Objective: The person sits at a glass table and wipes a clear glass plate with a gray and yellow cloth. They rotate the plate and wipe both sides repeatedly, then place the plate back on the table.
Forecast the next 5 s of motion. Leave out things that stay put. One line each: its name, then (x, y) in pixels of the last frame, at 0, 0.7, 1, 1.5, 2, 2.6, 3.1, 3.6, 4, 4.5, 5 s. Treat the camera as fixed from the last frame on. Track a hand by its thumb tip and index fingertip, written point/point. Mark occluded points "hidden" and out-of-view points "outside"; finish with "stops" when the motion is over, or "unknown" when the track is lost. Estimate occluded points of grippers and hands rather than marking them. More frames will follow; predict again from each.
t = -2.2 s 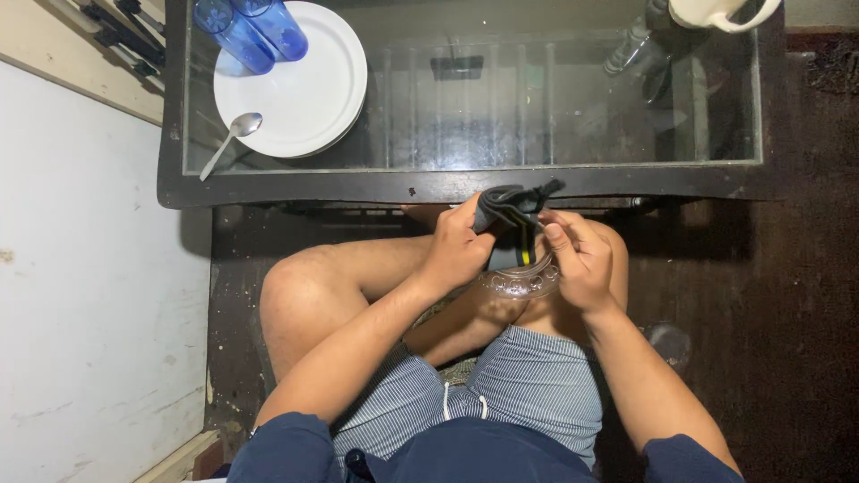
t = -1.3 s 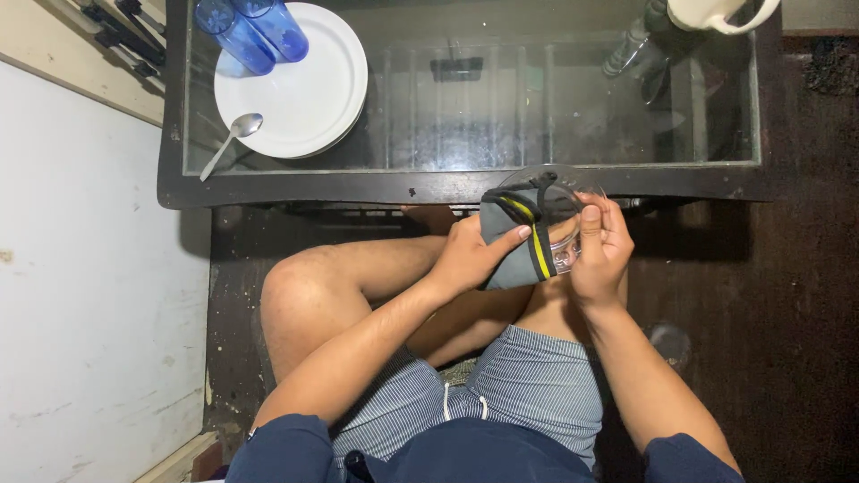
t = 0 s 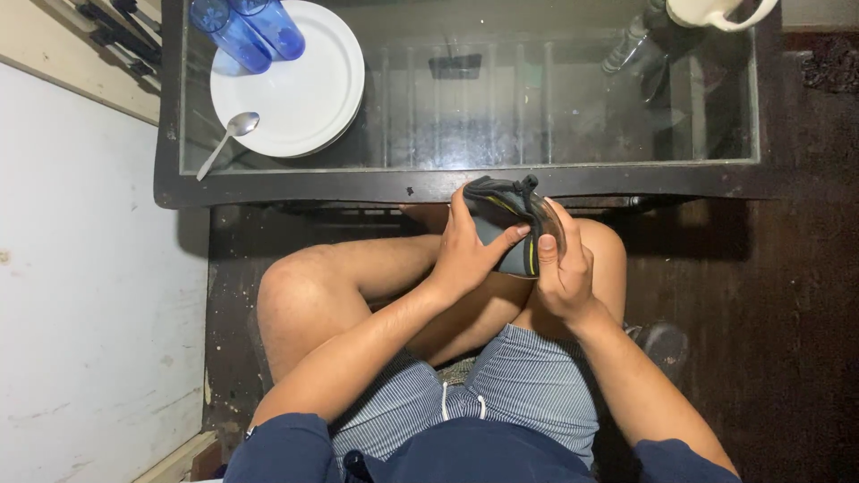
clear glass plate: (532, 231) (531, 232) (529, 226) (522, 233) (518, 238) (516, 242) (523, 245) (529, 245) (537, 240) (549, 231) (567, 222)
gray and yellow cloth: (506, 225) (515, 226) (524, 231) (517, 236) (515, 228) (519, 216) (519, 200) (522, 200) (521, 196) (523, 200) (529, 211)
left hand: (529, 227)/(476, 182) (522, 239)/(506, 186) (534, 259)/(528, 202) (535, 264)/(535, 207) (534, 252)/(524, 194) (529, 226)/(512, 167) (512, 207)/(508, 177) (515, 198)/(509, 197) (517, 198)/(509, 201) (519, 200)/(510, 208) (524, 214)/(513, 225)
right hand: (551, 235)/(549, 202) (550, 236)/(570, 193) (562, 232)/(570, 185) (558, 239)/(551, 190) (543, 234)/(523, 229) (537, 247)/(532, 236) (553, 250)/(553, 205) (576, 235)/(563, 197) (593, 230)/(576, 194) (610, 225)/(598, 185) (630, 224)/(623, 182)

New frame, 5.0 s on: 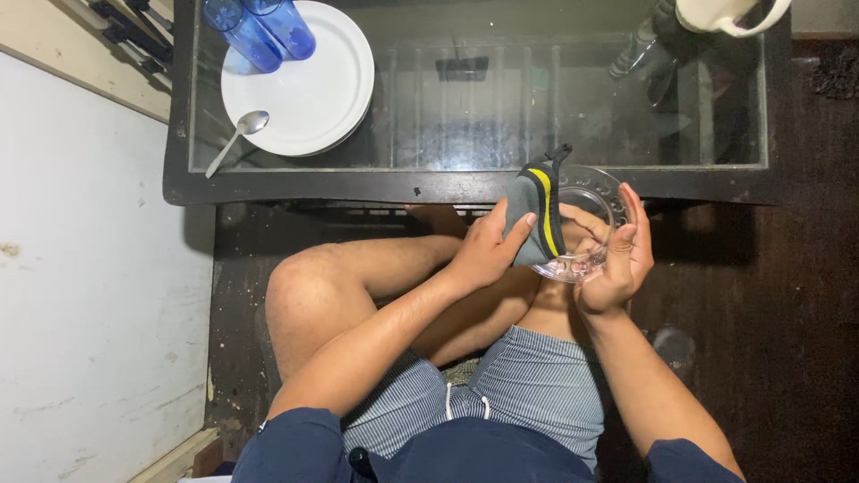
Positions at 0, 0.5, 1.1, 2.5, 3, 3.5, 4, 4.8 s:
clear glass plate: (574, 224) (581, 219) (587, 217) (564, 217) (541, 231) (531, 237) (518, 245) (533, 272)
gray and yellow cloth: (536, 212) (537, 219) (537, 225) (522, 216) (522, 221) (518, 232) (510, 233) (527, 220)
left hand: (532, 215)/(520, 226) (535, 224)/(530, 224) (535, 231)/(536, 229) (526, 216)/(521, 206) (539, 228)/(497, 174) (544, 261)/(527, 203) (542, 267)/(549, 213) (547, 235)/(481, 154)
right hand: (637, 226)/(631, 184) (642, 211)/(622, 182) (652, 204)/(620, 181) (615, 211)/(595, 190) (588, 225)/(573, 204) (574, 234)/(561, 208) (559, 231)/(533, 208) (578, 260)/(536, 222)

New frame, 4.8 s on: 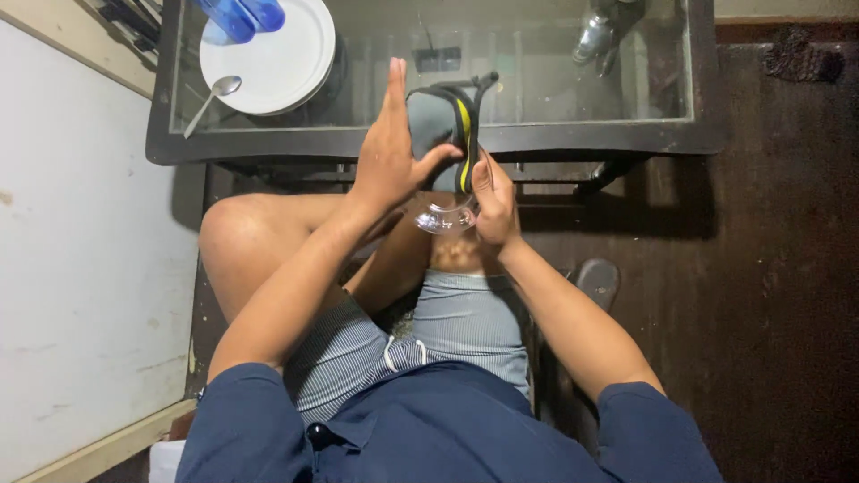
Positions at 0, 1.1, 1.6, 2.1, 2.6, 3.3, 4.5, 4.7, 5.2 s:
clear glass plate: (450, 182) (453, 173) (450, 177) (436, 186) (426, 182) (436, 179) (455, 165) (468, 172) (467, 153)
gray and yellow cloth: (442, 134) (433, 136) (422, 123) (428, 144) (428, 145) (431, 140) (443, 138) stops
left hand: (463, 151)/(393, 68) (443, 175)/(421, 134) (427, 152)/(419, 138) (421, 146)/(415, 127) (417, 145)/(414, 136) (436, 155)/(417, 105) (461, 184)/(463, 159) (458, 184)/(463, 161) (456, 190)/(459, 184)
right hand: (481, 162)/(456, 142) (493, 147)/(471, 136) (493, 150)/(471, 139) (468, 151)/(453, 142) (456, 154)/(436, 143) (466, 153)/(444, 146) (488, 144)/(468, 143) (502, 162)/(483, 166) (512, 137)/(482, 145)

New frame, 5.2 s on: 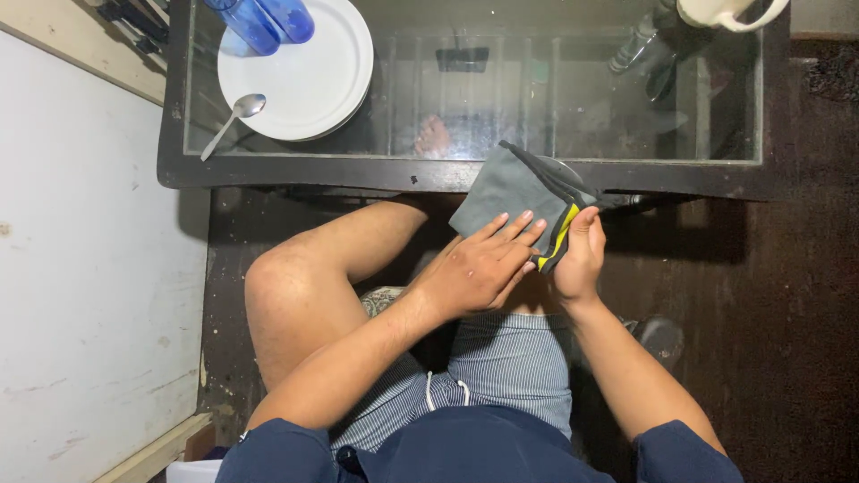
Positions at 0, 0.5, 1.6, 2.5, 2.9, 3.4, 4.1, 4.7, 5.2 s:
clear glass plate: (540, 217) (545, 215) (524, 228) (531, 230) (541, 224) (529, 231) (511, 236) (509, 246) (514, 241)
gray and yellow cloth: (519, 205) (522, 211) (506, 219) (517, 223) (524, 227) (513, 230) (506, 218) (512, 214) (505, 208)
left hand: (533, 267)/(532, 255) (549, 297)/(557, 244) (542, 282)/(544, 229) (546, 326)/(559, 239) (538, 283)/(561, 248) (538, 270)/(543, 214) (534, 254)/(534, 195) (521, 228)/(505, 171) (501, 211)/(489, 183)
right hand: (596, 207)/(557, 209) (604, 204)/(561, 208) (571, 216)/(516, 200) (586, 213)/(536, 184) (596, 213)/(560, 170) (576, 217)/(536, 177) (527, 243)/(528, 200) (536, 237)/(533, 201) (564, 216)/(553, 183)

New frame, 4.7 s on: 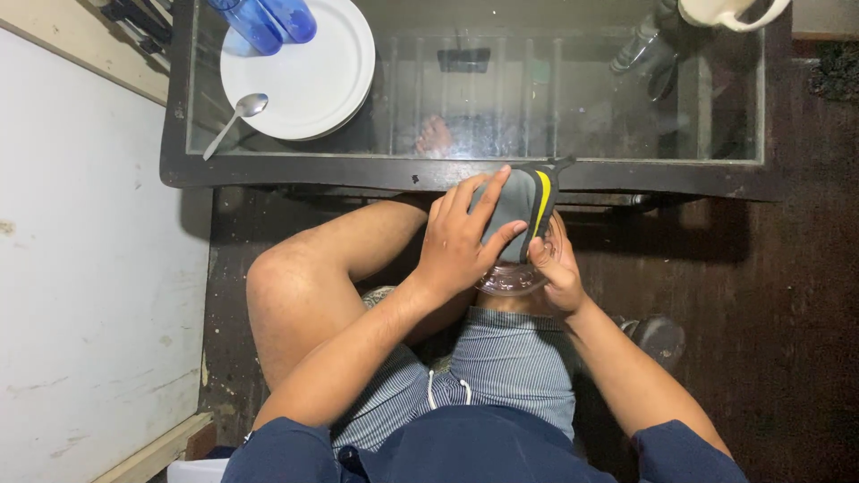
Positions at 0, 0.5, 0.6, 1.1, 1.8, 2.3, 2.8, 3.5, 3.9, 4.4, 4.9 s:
clear glass plate: (510, 244) (516, 239) (521, 235) (539, 223) (552, 213) (506, 252) (508, 252) (526, 229) (548, 214) (545, 218) (524, 229)
gray and yellow cloth: (514, 212) (506, 205) (506, 206) (509, 205) (509, 218) (498, 208) (520, 214) (525, 243) (535, 236) (529, 228) (509, 223)
left hand: (523, 225)/(506, 168) (503, 209)/(491, 181) (502, 208)/(490, 182) (501, 211)/(490, 192) (510, 223)/(492, 209) (494, 211)/(489, 191) (508, 221)/(534, 193) (532, 278)/(562, 252) (533, 279)/(564, 249) (543, 272)/(552, 213) (536, 256)/(537, 197)
right hand: (537, 235)/(535, 199) (565, 214)/(555, 181) (569, 216)/(559, 183) (595, 209)/(585, 176) (602, 211)/(603, 177) (554, 220)/(535, 196) (550, 225)/(525, 213) (585, 200)/(553, 186) (615, 198)/(584, 183) (600, 198)/(571, 186) (564, 208)/(549, 193)

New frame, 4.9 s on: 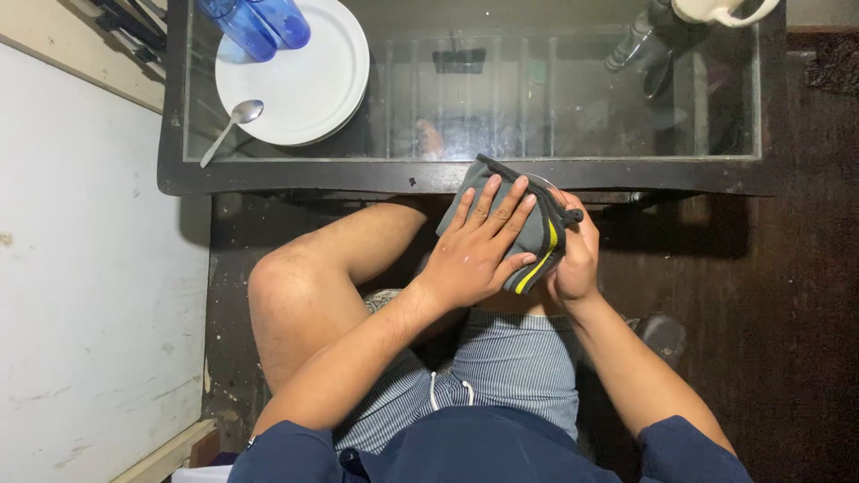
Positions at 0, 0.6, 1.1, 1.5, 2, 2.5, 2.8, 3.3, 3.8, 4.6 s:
clear glass plate: (521, 229) (507, 245) (506, 258) (509, 253) (521, 236) (543, 220) (558, 210) (545, 215) (513, 239) (507, 247)
gray and yellow cloth: (506, 224) (509, 224) (511, 226) (506, 213) (505, 211) (508, 214) (512, 221) (502, 222) (494, 212) (500, 216)
left hand: (534, 257)/(533, 198) (525, 238)/(508, 175) (512, 228)/(504, 196) (507, 213)/(490, 195) (504, 209)/(484, 198) (508, 216)/(486, 208) (515, 221)/(491, 224) (503, 214)/(481, 220) (490, 207)/(475, 201) (504, 227)/(514, 183)
right hand: (561, 208)/(546, 193) (550, 219)/(528, 215) (523, 237)/(512, 214) (538, 223)/(526, 203) (562, 211)/(549, 192) (592, 200)/(581, 179) (609, 196)/(599, 177) (589, 199)/(579, 182) (552, 212)/(541, 199) (547, 216)/(535, 204)

